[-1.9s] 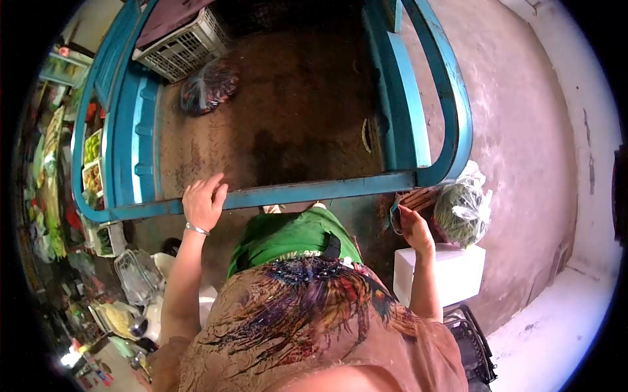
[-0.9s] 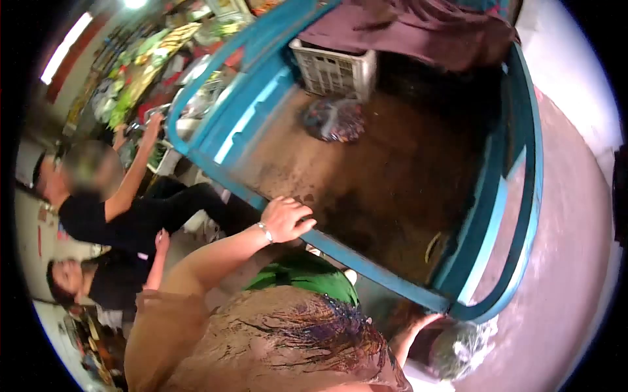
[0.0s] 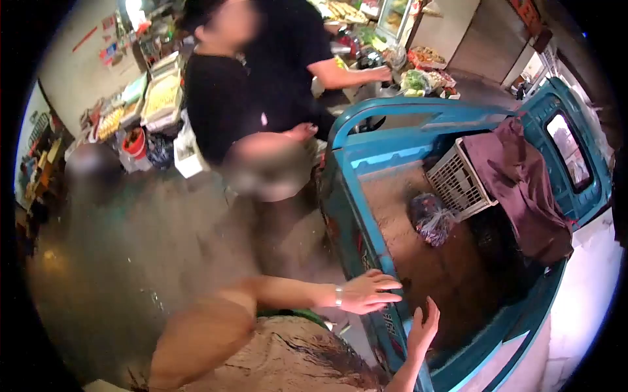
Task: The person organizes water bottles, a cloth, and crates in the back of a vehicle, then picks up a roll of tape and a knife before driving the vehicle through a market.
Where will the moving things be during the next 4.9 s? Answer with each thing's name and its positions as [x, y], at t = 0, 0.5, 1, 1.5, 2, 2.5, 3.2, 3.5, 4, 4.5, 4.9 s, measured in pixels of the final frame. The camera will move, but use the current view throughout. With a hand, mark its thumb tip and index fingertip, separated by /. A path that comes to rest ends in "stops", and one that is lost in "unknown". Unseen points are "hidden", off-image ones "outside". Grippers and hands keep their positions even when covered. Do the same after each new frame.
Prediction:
left hand: [383, 305]/[399, 299] [246, 284]/[248, 277] [238, 234]/[237, 232] [219, 170]/[220, 171] [268, 116]/[268, 117] [312, 93]/[312, 95] [386, 92]/[386, 95] [401, 86]/[400, 88] [431, 80]/[429, 81] [415, 91]/[410, 93] [413, 117]/[410, 122]
right hand: [423, 311]/[428, 302] [418, 292]/[418, 297] [420, 112]/[433, 107] [407, 108]/[410, 100] [394, 98]/[407, 91] [421, 96]/[443, 96] [469, 99]/[482, 105] [493, 100]/[503, 104] [479, 108]/[484, 111] [455, 110]/[454, 113] [433, 96]/[429, 97]

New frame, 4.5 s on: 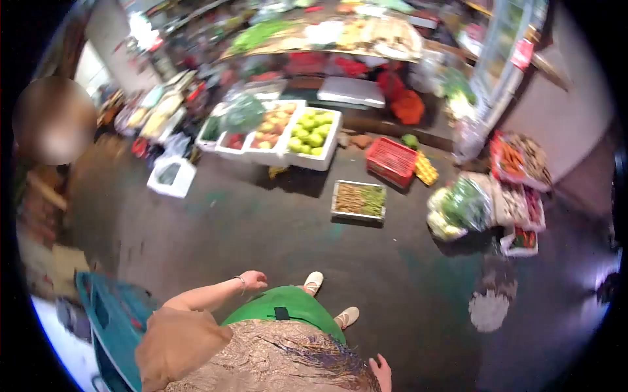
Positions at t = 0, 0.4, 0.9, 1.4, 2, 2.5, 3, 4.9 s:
left hand: [267, 286]/[267, 281] [232, 313]/[233, 312] [195, 275]/[198, 274] [175, 251]/[177, 254] [144, 187]/[144, 188] [156, 148]/[157, 150] [154, 130]/[156, 132] [199, 64]/[200, 64]
right hand: [369, 359]/[379, 354] [319, 316]/[331, 306] [287, 271]/[292, 269] [249, 153]/[252, 154] [206, 157]/[209, 159] [210, 116]/[211, 118] [200, 114]/[201, 115] [229, 44]/[230, 46]

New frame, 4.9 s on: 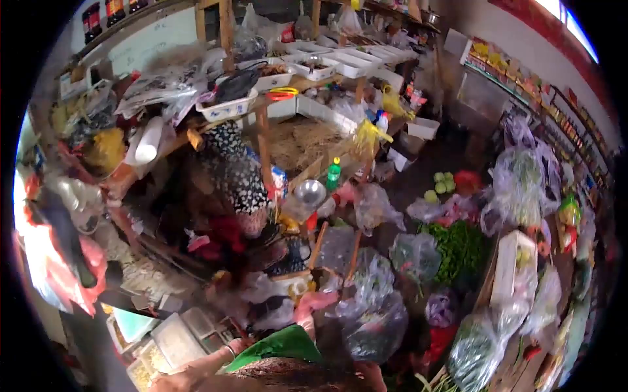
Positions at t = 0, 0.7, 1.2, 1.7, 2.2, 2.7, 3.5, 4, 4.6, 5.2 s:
yellow tape roll: [355, 4] [355, 4] [355, 4] [355, 4] [355, 4] [355, 4] outside [378, 7] [372, 100] [327, 238]
left hand: [252, 344]/[254, 341] [291, 291]/[289, 290] [306, 319]/[305, 318] [300, 275]/[298, 270] [327, 100]/[325, 91] [307, 91]/[305, 84] [309, 91]/[307, 83] [311, 91]/[308, 86] [351, 113]/[337, 89] [335, 236]/[317, 242]
right hand: [360, 362]/[358, 362] [398, 271]/[391, 273] [407, 216]/[405, 218] [407, 247]/[405, 250] [404, 195]/[399, 195] [386, 57]/[383, 54] [351, 2]/[349, 1] [382, 10]/[379, 4] [380, 91]/[377, 90] [306, 95]/[298, 89]

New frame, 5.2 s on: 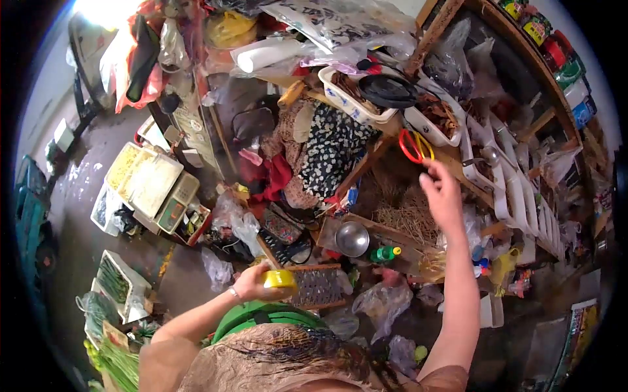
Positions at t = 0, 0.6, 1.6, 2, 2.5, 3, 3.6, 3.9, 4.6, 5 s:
yellow tape roll: [280, 283] [249, 331] [226, 339] [212, 347] [165, 334] [160, 323] [170, 306] [161, 302] [140, 291] [93, 262]
yellow-handled knife: hidden hidden hidden hidden hidden hidden hidden hidden [199, 249] [114, 246]
scissors with red and yellow handles: [415, 145] [421, 169] [430, 189] [413, 138] [388, 131] hidden hidden hidden hidden hidden
left hand: [279, 292]/[272, 275] [250, 324]/[249, 325] [227, 333]/[229, 335] [216, 338]/[222, 343] [172, 328]/[179, 333] [177, 331]/[172, 331] [187, 320]/[183, 316] [174, 316]/[172, 310] [158, 304]/[156, 300] [106, 268]/[105, 262]
right hand: [422, 180]/[424, 164] [423, 175]/[431, 166] [430, 197]/[435, 189] [411, 137]/[423, 134] [379, 146]/[388, 133] [241, 266]/[241, 262] [192, 232]/[193, 232] [192, 229]/[194, 224] [201, 248]/[202, 249] [114, 250]/[116, 248]

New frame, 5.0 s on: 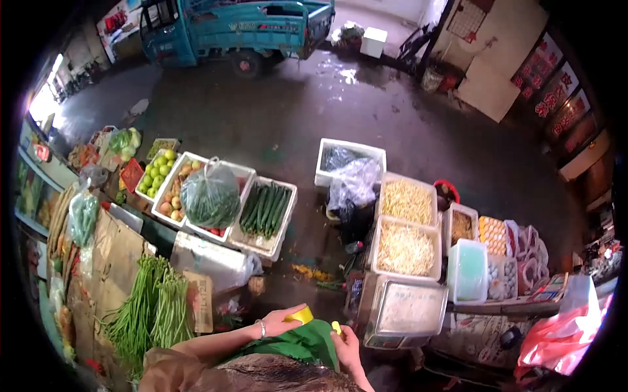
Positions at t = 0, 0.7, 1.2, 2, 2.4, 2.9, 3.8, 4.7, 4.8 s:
yellow tape roll: [299, 317] [344, 233] [323, 172] [360, 123] [372, 131] [363, 144] [352, 133] [335, 113] [326, 109]
yellow-handled knife: [337, 328] [353, 255] [333, 180] [383, 131] [378, 129] [373, 137] [362, 130] [338, 115] [330, 111]
left hand: [300, 325]/[303, 305] [348, 250]/[350, 243] [324, 184]/[321, 183] [361, 130]/[359, 121] [368, 131]/[368, 129] [369, 140]/[369, 144] [357, 132]/[360, 131] [337, 110]/[334, 106] [329, 106]/[327, 101]
right hand: [333, 334]/[335, 330] [361, 255]/[358, 254] [338, 171]/[338, 173] [387, 122]/[382, 123] [374, 131]/[378, 129] [374, 144]/[377, 139] [359, 132]/[361, 131] [342, 116]/[342, 118] [334, 112]/[334, 113]

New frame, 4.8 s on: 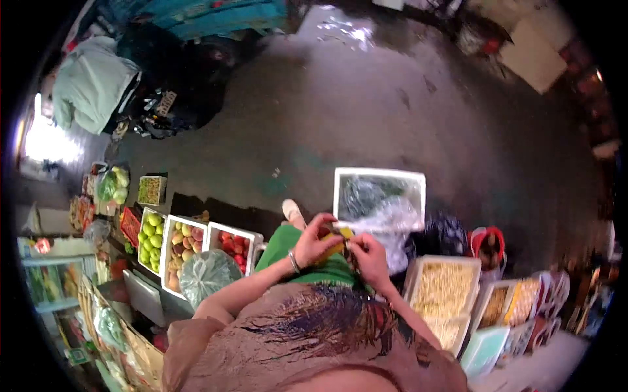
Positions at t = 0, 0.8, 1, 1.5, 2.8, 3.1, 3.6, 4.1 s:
yellow tape roll: [335, 242] [229, 123] [206, 91] [161, 87] outside outside outside outside
yellow-handled knife: [343, 241] [243, 122] [221, 83] [167, 81] outside outside outside outside
left hand: [340, 239]/[335, 221] [224, 107]/[229, 114] [207, 80]/[210, 83] [156, 83]/[159, 86] [104, 39]/[106, 37] [94, 30]/[102, 26] [107, 19]/[113, 17] [109, 45]/[110, 44]
right hand: [349, 245]/[350, 246] [248, 105]/[254, 99] [248, 68]/[252, 68] [186, 54]/[188, 56] outside outside outside outside

